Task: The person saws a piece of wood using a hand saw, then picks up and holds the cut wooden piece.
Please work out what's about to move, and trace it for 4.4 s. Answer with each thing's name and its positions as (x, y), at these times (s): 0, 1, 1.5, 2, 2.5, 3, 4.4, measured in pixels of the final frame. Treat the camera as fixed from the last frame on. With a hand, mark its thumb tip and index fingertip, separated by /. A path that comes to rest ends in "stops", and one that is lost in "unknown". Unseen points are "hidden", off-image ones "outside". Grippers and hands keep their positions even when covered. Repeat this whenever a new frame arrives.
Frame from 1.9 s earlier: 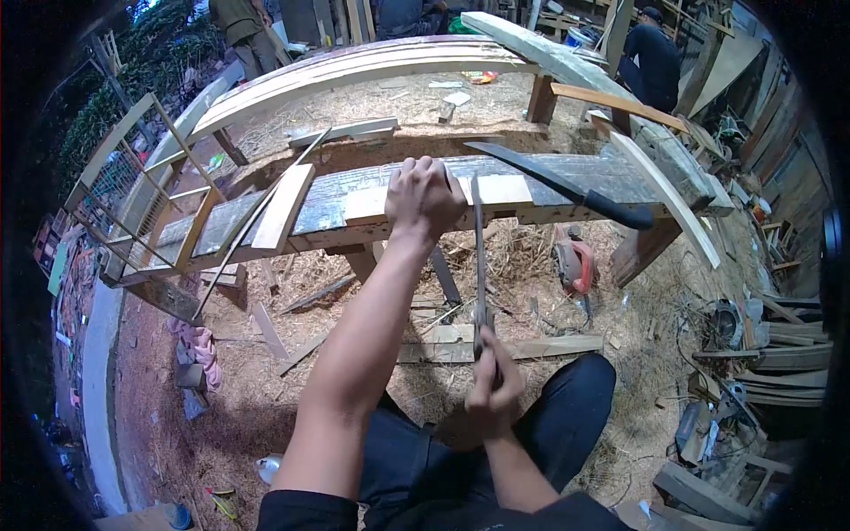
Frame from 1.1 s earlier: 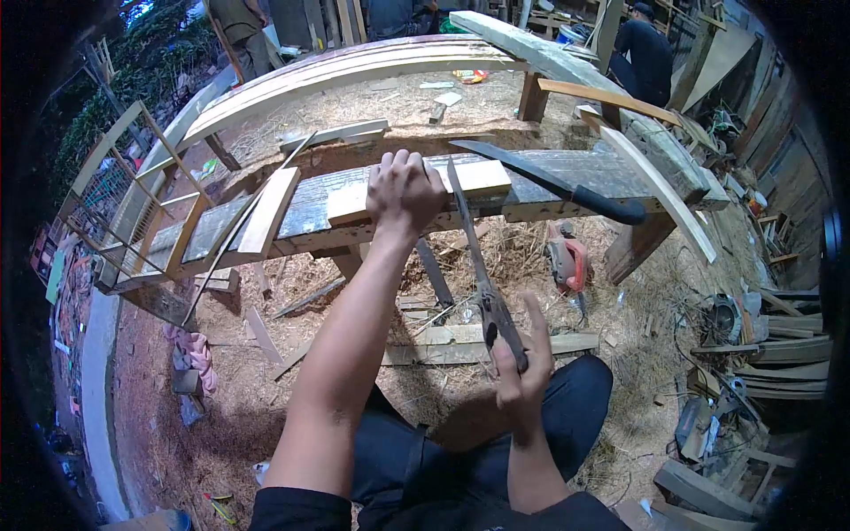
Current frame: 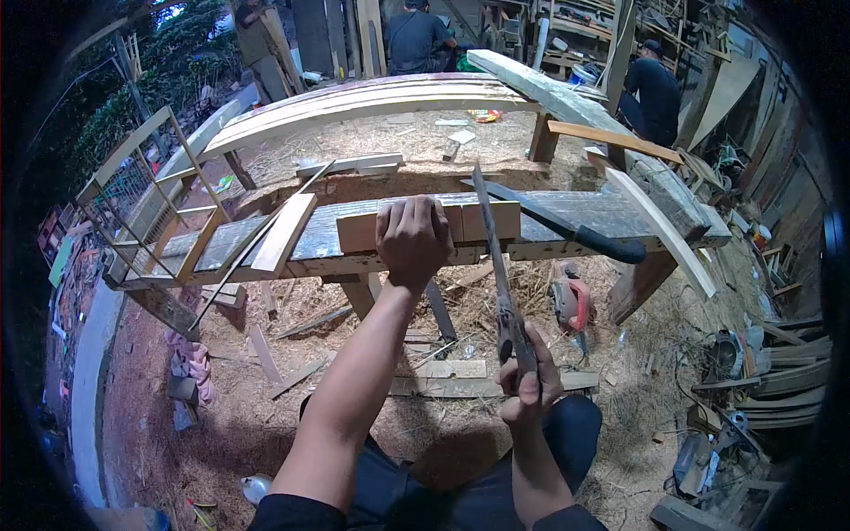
hand saw: (502, 281) (520, 290) (517, 294) (510, 293) (485, 290) (482, 292) (475, 283)
right hand: (532, 378)/(528, 324) (553, 380)/(541, 346) (545, 383)/(520, 369) (531, 374)/(513, 380) (510, 362)/(499, 380) (507, 358)/(495, 383) (499, 328)/(488, 354)

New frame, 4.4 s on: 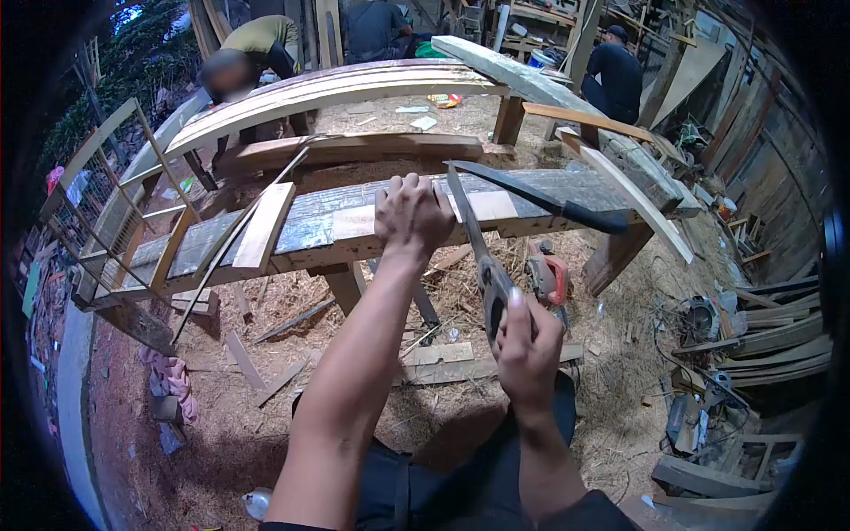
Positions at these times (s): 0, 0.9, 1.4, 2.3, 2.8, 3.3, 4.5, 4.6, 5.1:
hand saw: (483, 259) (481, 257) (470, 272) (466, 267) (466, 274) (469, 274) (476, 289) (476, 289) (479, 282)
left hand: (436, 188)/(427, 195) (431, 192)/(422, 196) (438, 240)/(426, 196) (436, 228)/(414, 195) (438, 205)/(413, 209) (424, 191)/(412, 208) (425, 184)/(418, 198) (425, 179)/(417, 198) (431, 174)/(419, 197)
right hand: (513, 302)/(503, 329) (510, 295)/(503, 325) (493, 333)/(477, 349) (492, 330)/(484, 357) (487, 337)/(477, 365) (490, 323)/(480, 358) (497, 341)/(487, 373) (498, 343)/(487, 375) (503, 333)/(495, 369)

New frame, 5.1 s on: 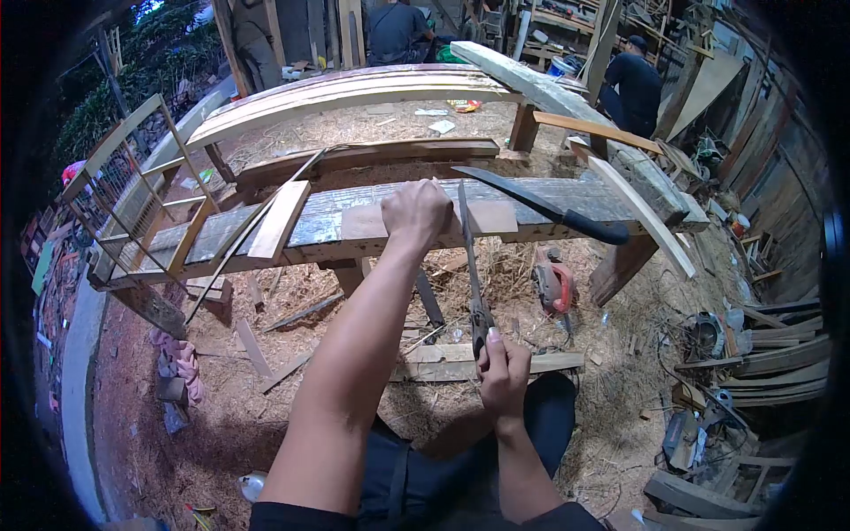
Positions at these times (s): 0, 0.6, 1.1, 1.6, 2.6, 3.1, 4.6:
hand saw: (474, 283) (476, 266) (477, 266) (476, 255) (475, 258) (471, 247) (485, 261)
left hand: (437, 179)/(426, 200) (431, 187)/(417, 201) (415, 182)/(401, 182) (417, 189)/(411, 179) (416, 191)/(409, 180) (417, 191)/(411, 183) (426, 176)/(421, 190)
right hand: (494, 332)/(485, 366) (502, 317)/(493, 355) (503, 301)/(499, 341) (505, 273)/(509, 312) (500, 274)/(501, 314) (490, 265)/(488, 305) (513, 270)/(510, 309)

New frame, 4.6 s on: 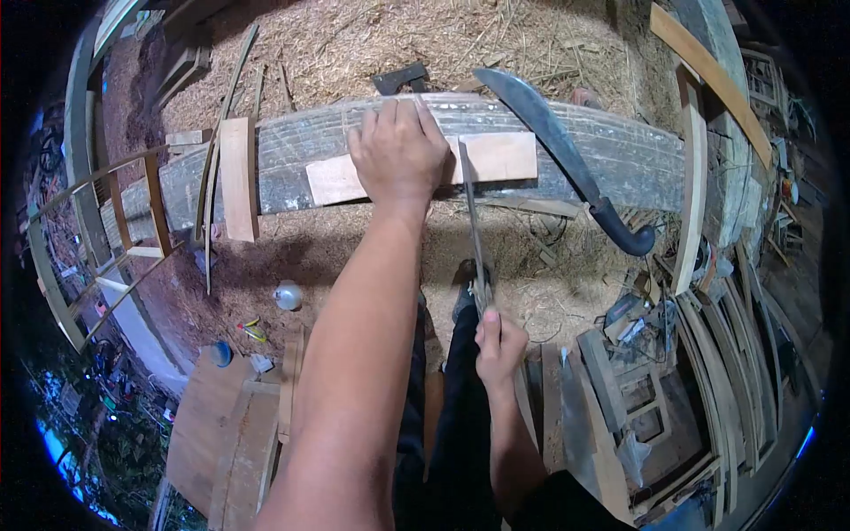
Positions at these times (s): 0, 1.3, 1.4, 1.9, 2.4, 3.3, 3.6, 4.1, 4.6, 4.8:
hand saw: (478, 248) (477, 212) (478, 240) (474, 222) (473, 199) (475, 213) (473, 196) (477, 228) (473, 233) (474, 217)
left hand: (424, 104)/(415, 120) (410, 96)/(404, 109) (413, 95)/(407, 109) (414, 94)/(407, 109) (410, 92)/(405, 107) (409, 95)/(405, 111) (407, 98)/(405, 113) stops
right hand: (491, 308)/(477, 327) (495, 276)/(483, 306) (492, 304)/(488, 330) (494, 283)/(488, 319) (492, 272)/(486, 307) (480, 291)/(475, 310) (481, 273)/(476, 294) (480, 306)/(472, 321) (483, 305)/(476, 317) (478, 289)/(472, 309)

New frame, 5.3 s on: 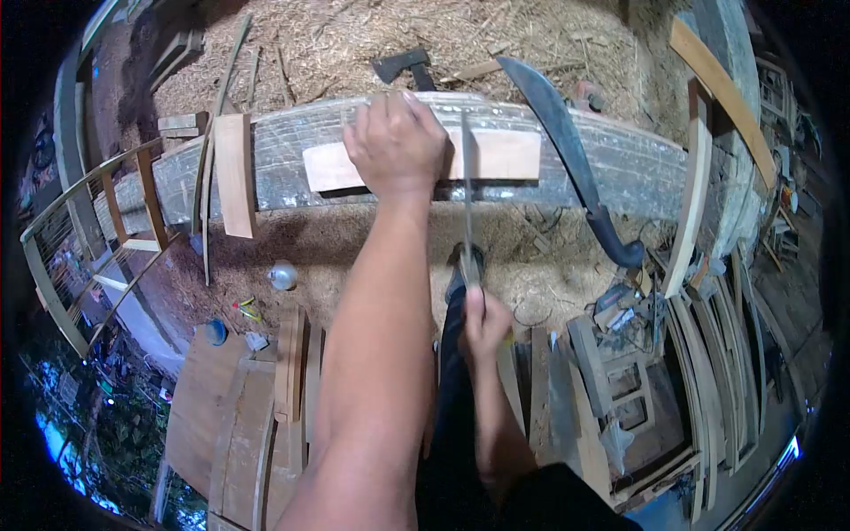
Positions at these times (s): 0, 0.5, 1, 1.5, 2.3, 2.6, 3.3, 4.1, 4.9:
hand saw: (469, 222) (469, 199) (470, 230) (471, 181) (477, 222) (475, 189) (474, 190) (505, 252) (477, 159)
pale wooden block: (422, 159) (423, 156) (421, 156) (421, 151) (422, 149) (420, 142) stops
left hand: (406, 96)/(402, 113) (409, 95)/(403, 111) (404, 89)/(400, 105) (407, 91)/(403, 104) (408, 91)/(404, 104) (407, 80)/(403, 93) (408, 78)/(405, 94) (407, 77)/(401, 91) (410, 76)/(402, 88)
right hand: (470, 290)/(467, 308) (474, 268)/(467, 292) (474, 294)/(470, 313) (479, 251)/(475, 277) (492, 282)/(483, 306) (491, 257)/(483, 286) (481, 262)/(474, 288) (521, 366)/(513, 359) (486, 243)/(479, 261)

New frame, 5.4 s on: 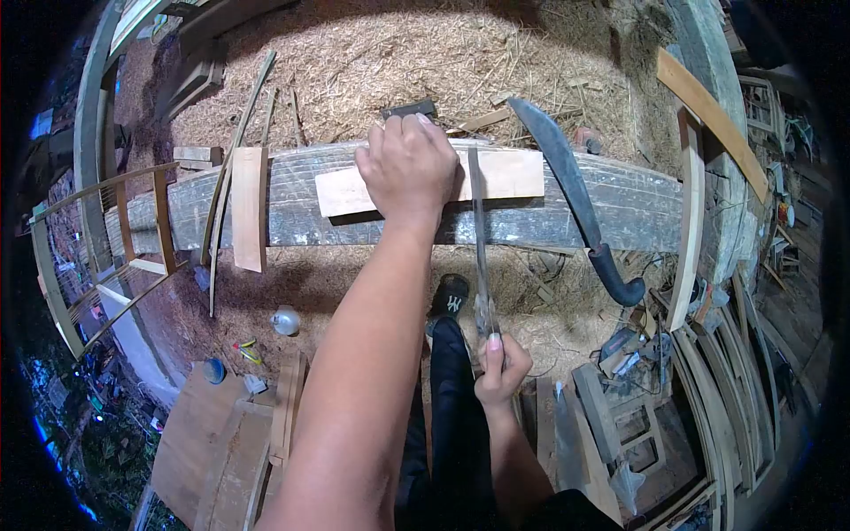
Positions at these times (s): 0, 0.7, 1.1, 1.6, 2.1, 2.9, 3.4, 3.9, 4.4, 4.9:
hand saw: (481, 263) (479, 270) (481, 258) (482, 213) (488, 233) (490, 266) (483, 217) (486, 218) (483, 217) (486, 250)
right hand: (491, 337)/(482, 352) (491, 345)/(481, 366) (487, 333)/(485, 350) (499, 288)/(489, 314) (502, 311)/(493, 331) (499, 350)/(486, 361) (501, 292)/(487, 307) (497, 292)/(484, 305) (486, 295)/(477, 308) (494, 330)/(478, 344)

